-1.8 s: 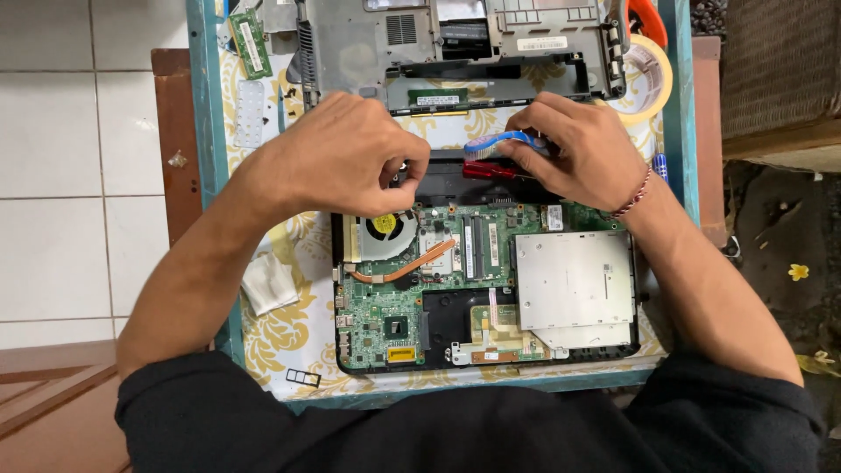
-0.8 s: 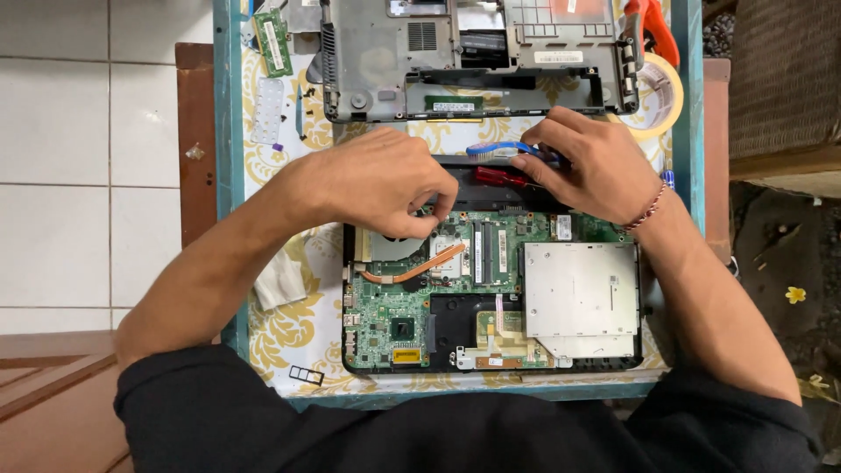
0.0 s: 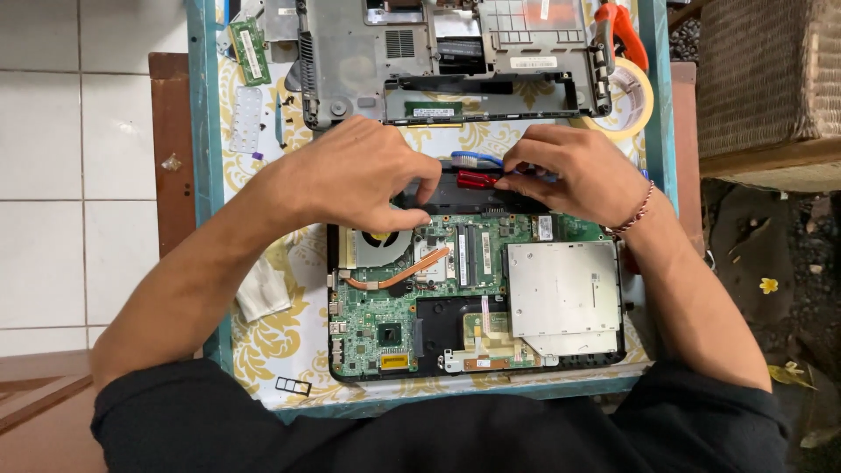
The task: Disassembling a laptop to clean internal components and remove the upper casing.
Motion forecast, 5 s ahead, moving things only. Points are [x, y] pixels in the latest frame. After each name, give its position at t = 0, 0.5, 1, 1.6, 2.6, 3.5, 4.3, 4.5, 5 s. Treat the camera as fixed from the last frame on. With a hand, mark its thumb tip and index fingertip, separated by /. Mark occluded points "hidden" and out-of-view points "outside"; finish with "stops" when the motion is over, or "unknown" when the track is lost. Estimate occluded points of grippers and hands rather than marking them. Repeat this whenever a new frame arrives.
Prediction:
blue toothbrush: [515, 166] [486, 190] stops
red-handled screwdriver: [497, 183] [484, 190] [439, 235] [426, 242] hidden hidden [399, 256] stops
left hand: [419, 213]/[416, 202] [412, 165]/[398, 156] [405, 154]/[391, 136] [400, 161]/[382, 144] [405, 162]/[382, 145] [404, 157]/[384, 141] [400, 159]/[387, 149] [394, 168]/[394, 170] [391, 238]/[361, 215]
right hand: [504, 180]/[508, 172] [483, 197]/[493, 185] [439, 245]/[443, 225] [429, 252]/[427, 231] [429, 267]/[401, 275] [428, 252]/[394, 268] [401, 275]/[390, 251] [398, 263]/[391, 262] [402, 268]/[400, 251]

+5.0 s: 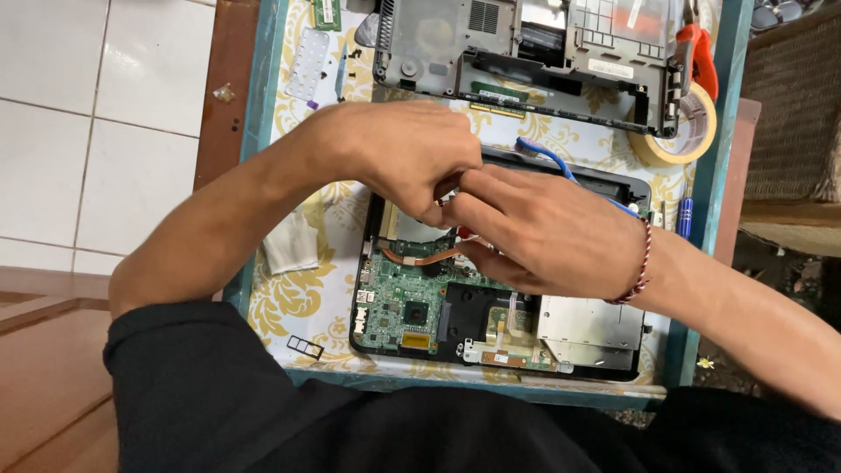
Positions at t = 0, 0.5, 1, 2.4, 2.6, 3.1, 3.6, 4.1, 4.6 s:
red-handled screwdriver: [464, 233] hidden hidden [592, 179] [549, 218] [497, 230] [491, 228] [485, 225] [479, 223]
left hand: [447, 214]/[422, 184] [451, 235]/[429, 207] [455, 236]/[435, 215] [453, 216]/[445, 225] [442, 222]/[452, 222] [432, 149]/[444, 154] [462, 146]/[451, 130] [450, 146]/[450, 142] [429, 206]/[443, 205]
right hand: [462, 245]/[465, 227] [461, 245]/[461, 240] [486, 249]/[465, 250] [594, 183]/[608, 175] [556, 221]/[561, 205] [500, 234]/[497, 226] [442, 256]/[465, 235] [444, 237]/[468, 228] [473, 229]/[464, 215]

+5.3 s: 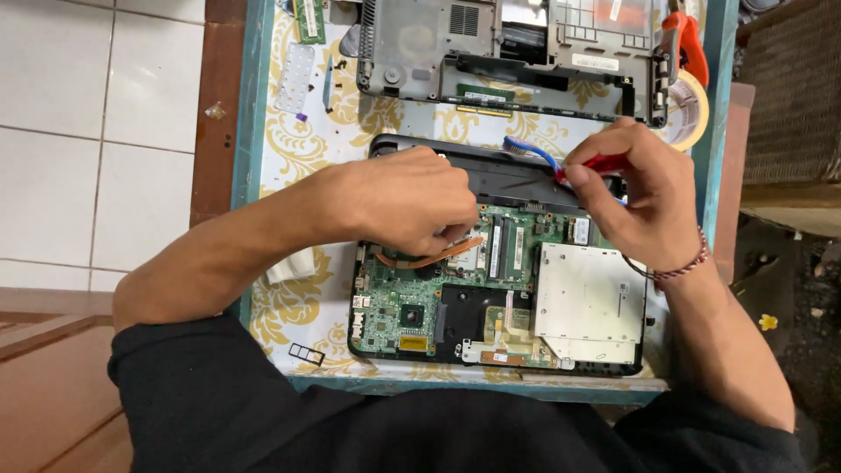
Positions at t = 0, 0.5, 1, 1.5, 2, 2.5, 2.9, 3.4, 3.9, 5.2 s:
red-handled screwdriver: [565, 173] [587, 132] [492, 163] [440, 156] [410, 156] hidden hidden hidden hidden hidden
left hand: [436, 231]/[428, 237] [459, 152]/[460, 166] [429, 142]/[419, 137] [395, 148]/[407, 156] [399, 132]/[366, 131] [370, 113]/[367, 115] [367, 127]/[357, 121] [354, 105]/[396, 143] [363, 116]/[392, 135] [364, 113]/[362, 118]
right hand: [575, 167]/[579, 162] [595, 126]/[609, 117] [499, 163]/[499, 151] [437, 169]/[434, 156] [425, 167]/[394, 157] [414, 144]/[411, 171] [405, 157]/[383, 172] [373, 155]/[350, 165] [384, 170]/[378, 151] [409, 146]/[372, 145]

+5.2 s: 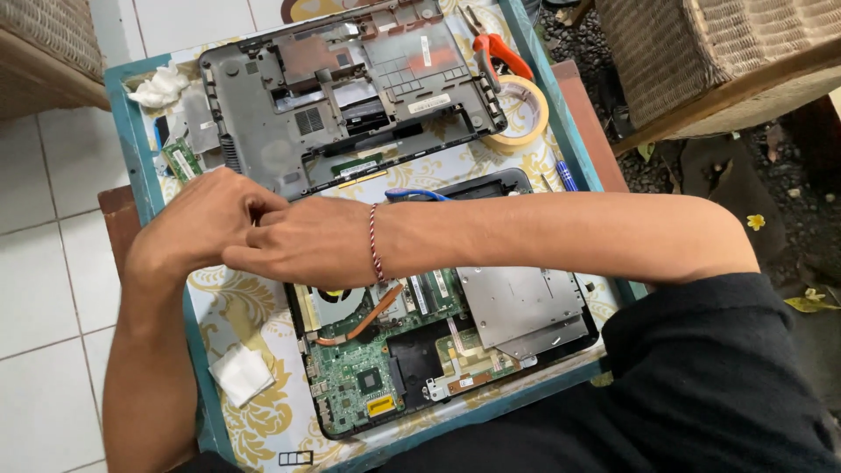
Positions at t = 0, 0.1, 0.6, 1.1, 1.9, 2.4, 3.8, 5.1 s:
red-handled screwdriver: hidden hidden hidden hidden hidden [285, 258] [283, 260] [275, 244]
left hand: [249, 234]/[248, 239] [250, 234]/[282, 240] [260, 240]/[271, 245] [262, 262]/[262, 246] [260, 248]/[275, 249] [271, 248]/[263, 250] [256, 251]/[275, 247] [289, 241]/[265, 241]
right hand: [295, 244]/[256, 261] [315, 261]/[259, 267] [278, 262]/[278, 246] [287, 269]/[238, 270] [276, 269]/[261, 262] [281, 266]/[255, 269] [290, 265]/[249, 268] [274, 260]/[259, 251]

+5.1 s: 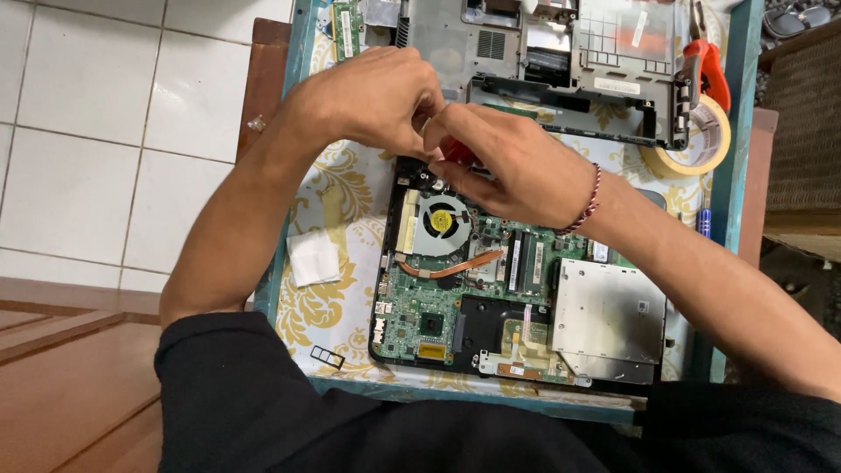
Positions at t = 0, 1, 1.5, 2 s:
red-handled screwdriver: [449, 151] [447, 151] [433, 178] [432, 181]
left hand: [432, 154]/[409, 143] [444, 169]/[430, 152] [428, 145]/[431, 149] [425, 143]/[430, 146]
right hand: [436, 167]/[434, 151] [437, 169]/[440, 164] [430, 190]/[436, 182] [435, 191]/[437, 185]

